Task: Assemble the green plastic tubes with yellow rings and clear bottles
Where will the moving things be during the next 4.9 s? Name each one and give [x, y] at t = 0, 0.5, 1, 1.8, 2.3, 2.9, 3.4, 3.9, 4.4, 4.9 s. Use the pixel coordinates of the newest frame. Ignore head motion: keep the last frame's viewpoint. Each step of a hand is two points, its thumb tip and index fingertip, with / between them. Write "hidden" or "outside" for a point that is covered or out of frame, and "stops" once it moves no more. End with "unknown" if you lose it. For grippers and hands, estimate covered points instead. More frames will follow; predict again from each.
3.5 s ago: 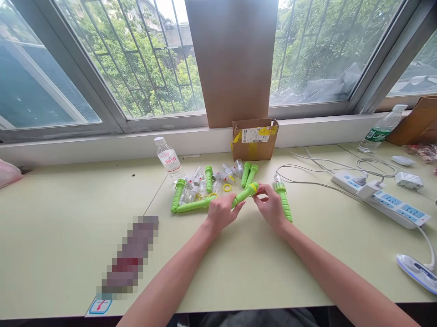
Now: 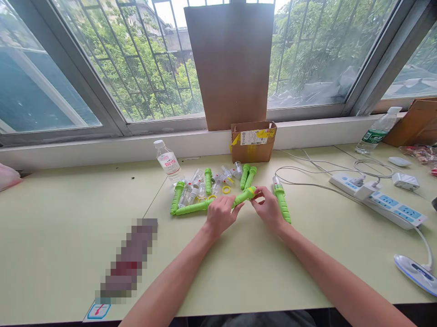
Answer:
left hand: [242, 204]/[236, 199] [242, 204]/[236, 204] [241, 204]/[234, 203] [241, 200]/[235, 211] [243, 204]/[236, 205] [242, 200]/[235, 213] [244, 204]/[237, 213] [242, 201]/[233, 216] [241, 200]/[237, 213] [241, 199]/[238, 212]

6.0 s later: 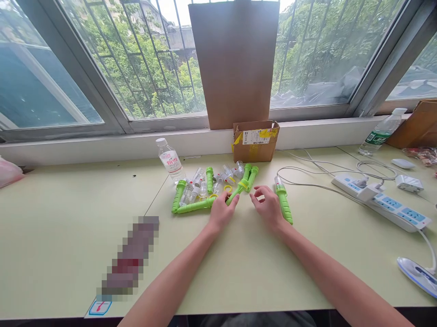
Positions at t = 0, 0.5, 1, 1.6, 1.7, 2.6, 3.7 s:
green ribbed plastic tube: [236, 193] [229, 189] [227, 188] [228, 189] [227, 189] [228, 188] [231, 191]
yellow plastic ring: [244, 184] [235, 178] [233, 177] [234, 178] [234, 178] [234, 178] [238, 182]
small white insert with red button: hidden hidden hidden hidden hidden [239, 187] [248, 183]
left hand: [239, 196]/[234, 201] [232, 191]/[230, 195] [231, 191]/[228, 194] [232, 192]/[229, 194] [232, 192]/[229, 194] [232, 191]/[229, 194] [235, 194]/[232, 197]
right hand: [252, 195]/[254, 199] [244, 194]/[243, 190] [231, 190]/[231, 192] [230, 190]/[229, 190] unknown

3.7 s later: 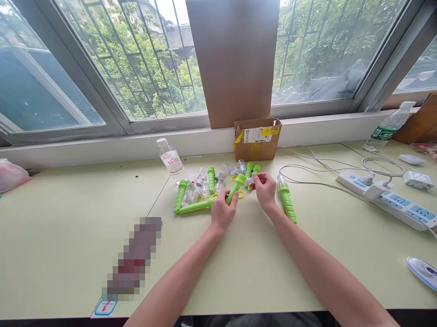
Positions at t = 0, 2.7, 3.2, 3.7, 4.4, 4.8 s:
green ribbed plastic tube: [234, 191] [233, 198] [235, 198] [239, 197] [244, 195] [249, 198]
yellow plastic ring: [240, 181] [234, 189] [236, 190] [242, 190] hidden hidden
small white insert with red button: [251, 182] [233, 178] [237, 178] [243, 180] [251, 180] hidden
small clear bottle cover: hidden hidden [247, 161] [246, 160] [254, 174] [260, 175]
left hand: [238, 194]/[234, 196] [241, 198]/[237, 202] [243, 198]/[239, 201] [246, 200]/[242, 203] [248, 201]/[245, 201] [247, 199]/[250, 200]

